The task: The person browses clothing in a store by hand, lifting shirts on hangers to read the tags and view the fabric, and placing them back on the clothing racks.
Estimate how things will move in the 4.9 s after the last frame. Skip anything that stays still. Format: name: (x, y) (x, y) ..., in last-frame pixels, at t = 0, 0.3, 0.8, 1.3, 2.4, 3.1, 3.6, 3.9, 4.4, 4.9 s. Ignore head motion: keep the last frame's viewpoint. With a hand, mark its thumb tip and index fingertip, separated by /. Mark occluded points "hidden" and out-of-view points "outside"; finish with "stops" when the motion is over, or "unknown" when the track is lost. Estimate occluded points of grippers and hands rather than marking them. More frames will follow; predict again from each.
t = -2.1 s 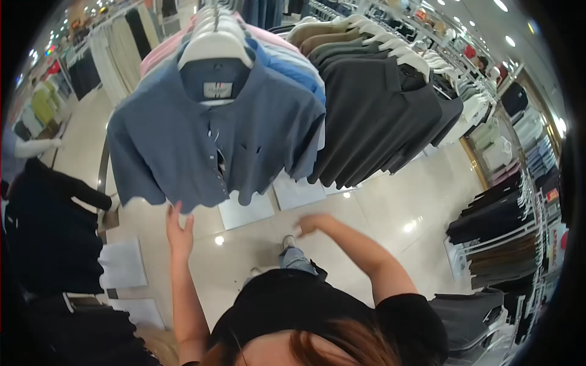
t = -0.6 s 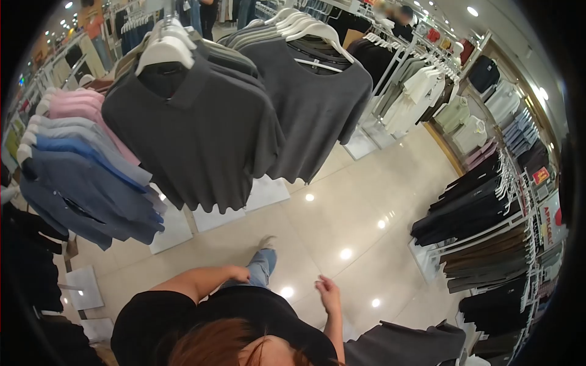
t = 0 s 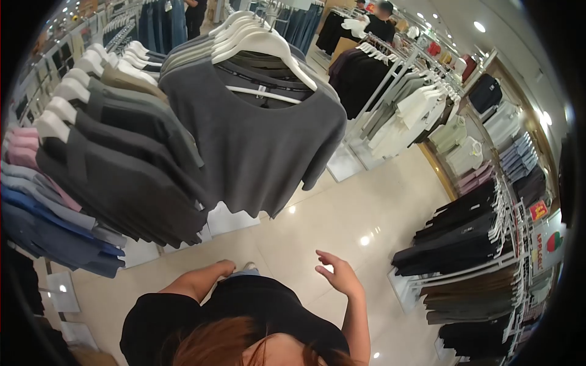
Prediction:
gray T-shirt on white hanger: (258, 142) (258, 142) (258, 142) (289, 134) (287, 133) (292, 130) (271, 100) (264, 94) hidden hidden
bunch of gray T-shirts on white hangers: hidden hidden (307, 50) (293, 63) (293, 65) (336, 66) (400, 132) (384, 130) (283, 90) (272, 111)
left hand: (231, 272)/(232, 270) (277, 217)/(280, 211) (282, 31)/(252, 15) (278, 34)/(257, 24) (276, 36)/(256, 27) (276, 47)/(254, 23) (266, 28)/(243, 13) (243, 30)/(234, 19) (223, 37)/(216, 38) (223, 49)/(221, 34)
right hand: (316, 268)/(319, 251) (352, 194)/(344, 176) (316, 55)/(309, 46) (289, 48)/(283, 39) (278, 57)/(273, 29) (348, 46)/(346, 36) (430, 128)/(432, 115) (410, 107)/(409, 93) (306, 60)/(306, 43) (282, 72)/(277, 38)

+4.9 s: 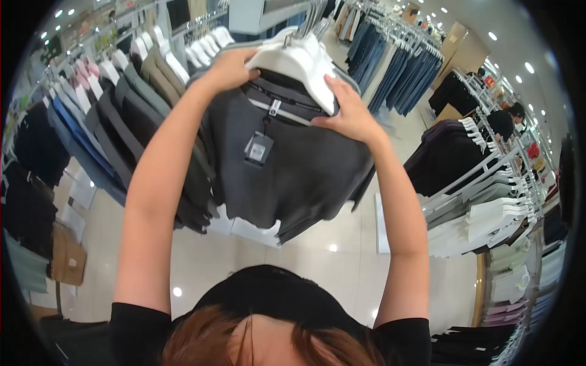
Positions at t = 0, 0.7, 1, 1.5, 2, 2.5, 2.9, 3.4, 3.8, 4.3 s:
gray T-shirt on white hanger: hidden hidden (376, 148) (384, 142) (436, 195) (403, 312) (270, 299) (237, 266) (233, 242) (198, 243)
bunch of gray T-shirts on white hangers: (288, 165) (283, 182) (288, 176) (291, 171) (290, 172) (226, 180) stops
left hand: (257, 73)/(263, 54) (235, 83)/(256, 68) (234, 83)/(256, 66) (231, 85)/(252, 68) (231, 78)/(240, 62) (296, 304)/(335, 221) (170, 228)/(185, 213) (190, 256)/(185, 248) (275, 231)/(273, 197) (246, 239)/(250, 235)
right hand: (319, 122)/(329, 76) (362, 128)/(360, 110) (370, 120)/(365, 113) (377, 105)/(380, 93) (533, 245)/(539, 235) unknown

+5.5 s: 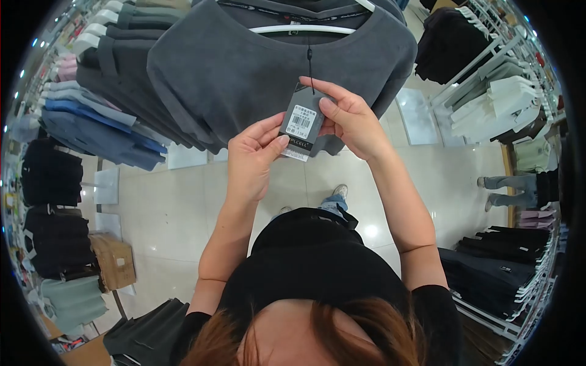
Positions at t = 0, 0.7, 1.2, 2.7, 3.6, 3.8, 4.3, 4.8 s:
left hand: (287, 136)/(287, 114) (291, 142)/(290, 116) (289, 144)/(288, 117) (305, 156)/(310, 150) (256, 109)/(265, 76) (283, 65)/(290, 49) (289, 79)/(292, 49) (267, 56)/(288, 28)
right hand: (320, 98)/(302, 83) (322, 99)/(305, 83) (319, 101)/(302, 84) (347, 83)/(299, 76) (329, 104)/(323, 80) (363, 42)/(356, 26) (346, 14)/(345, 7) (361, 21)/(361, 15)

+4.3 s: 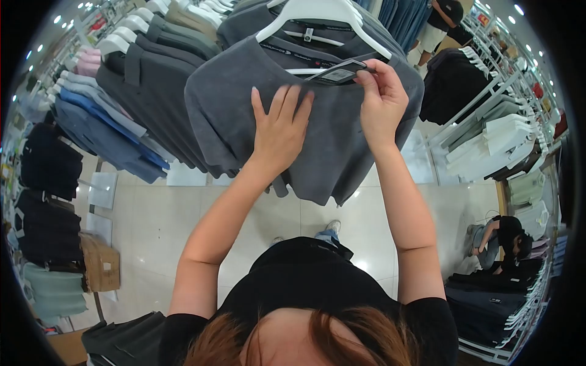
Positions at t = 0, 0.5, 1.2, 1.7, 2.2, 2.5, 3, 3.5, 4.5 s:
gray T-shirt on white hanger: (307, 124) (307, 124) (307, 124) (303, 115) (300, 164) (303, 201) (301, 229) (301, 228) (315, 176)
left hand: (303, 123)/(309, 97) (285, 98)/(307, 76) (294, 116)/(289, 115) (308, 69)/(296, 70) (319, 132)/(309, 116) (304, 183)/(306, 180) (307, 219)/(311, 218) (302, 221)/(309, 215) (213, 179)/(241, 157)
right hand: (361, 71)/(361, 64) (373, 78)/(374, 73) (328, 90)/(328, 79) (378, 32)/(383, 20) (365, 142)/(373, 124) (355, 170)/(361, 163) (339, 202)/(339, 196) (337, 203)/(338, 196) (421, 200)/(414, 195)

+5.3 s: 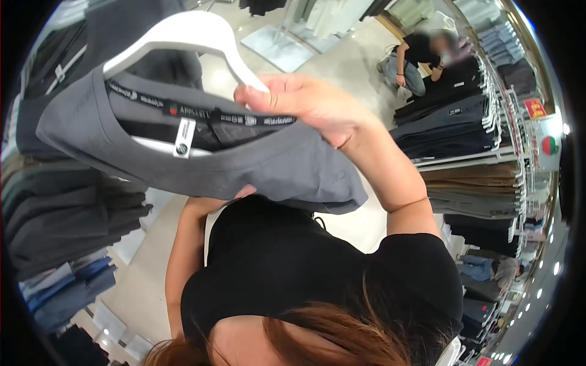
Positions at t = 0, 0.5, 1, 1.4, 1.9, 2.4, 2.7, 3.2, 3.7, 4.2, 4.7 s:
gray T-shirt on white hanger: (215, 165) (266, 125) (256, 119) (251, 116) (213, 130) (215, 121) (233, 114) (215, 118) (269, 104) (254, 102) (242, 113)
left hand: (253, 192)/(241, 157) (247, 212)/(239, 171) (248, 225)/(235, 174) (241, 215)/(228, 178) (182, 197)/(185, 181) (181, 212)/(182, 198) (190, 241)/(186, 225) (162, 188)/(174, 185) (207, 182)/(204, 152) (185, 188)/(182, 162) (182, 200)/(171, 186)
right hand: (246, 90)/(228, 103) (310, 22)/(293, 25) (306, 5)/(283, 11) outside/(279, 3) (302, 19)/(297, 9) outside outside outside outside outside outside

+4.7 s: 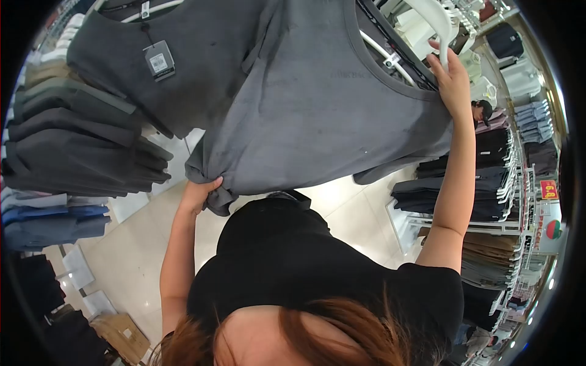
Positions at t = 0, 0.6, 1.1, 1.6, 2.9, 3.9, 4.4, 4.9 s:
gray T-shirt on white hanger: (320, 119) (336, 120) (405, 150) (417, 172) (382, 150) (365, 70) (410, 141) (308, 165)
left hand: (223, 178)/(213, 162) (226, 174)/(222, 166) (334, 216)/(348, 213) (327, 205)/(342, 199) (349, 230)/(332, 197) (321, 186)/(319, 183) (348, 220)/(349, 209) (313, 237)/(283, 217)
right hand: (430, 56)/(431, 45) (472, 84)/(477, 72) (461, 63)/(449, 55) (463, 50)/(456, 44) outside/(420, 3) (448, 35)/(435, 30) (433, 39)/(419, 33) (339, 51)/(341, 50)

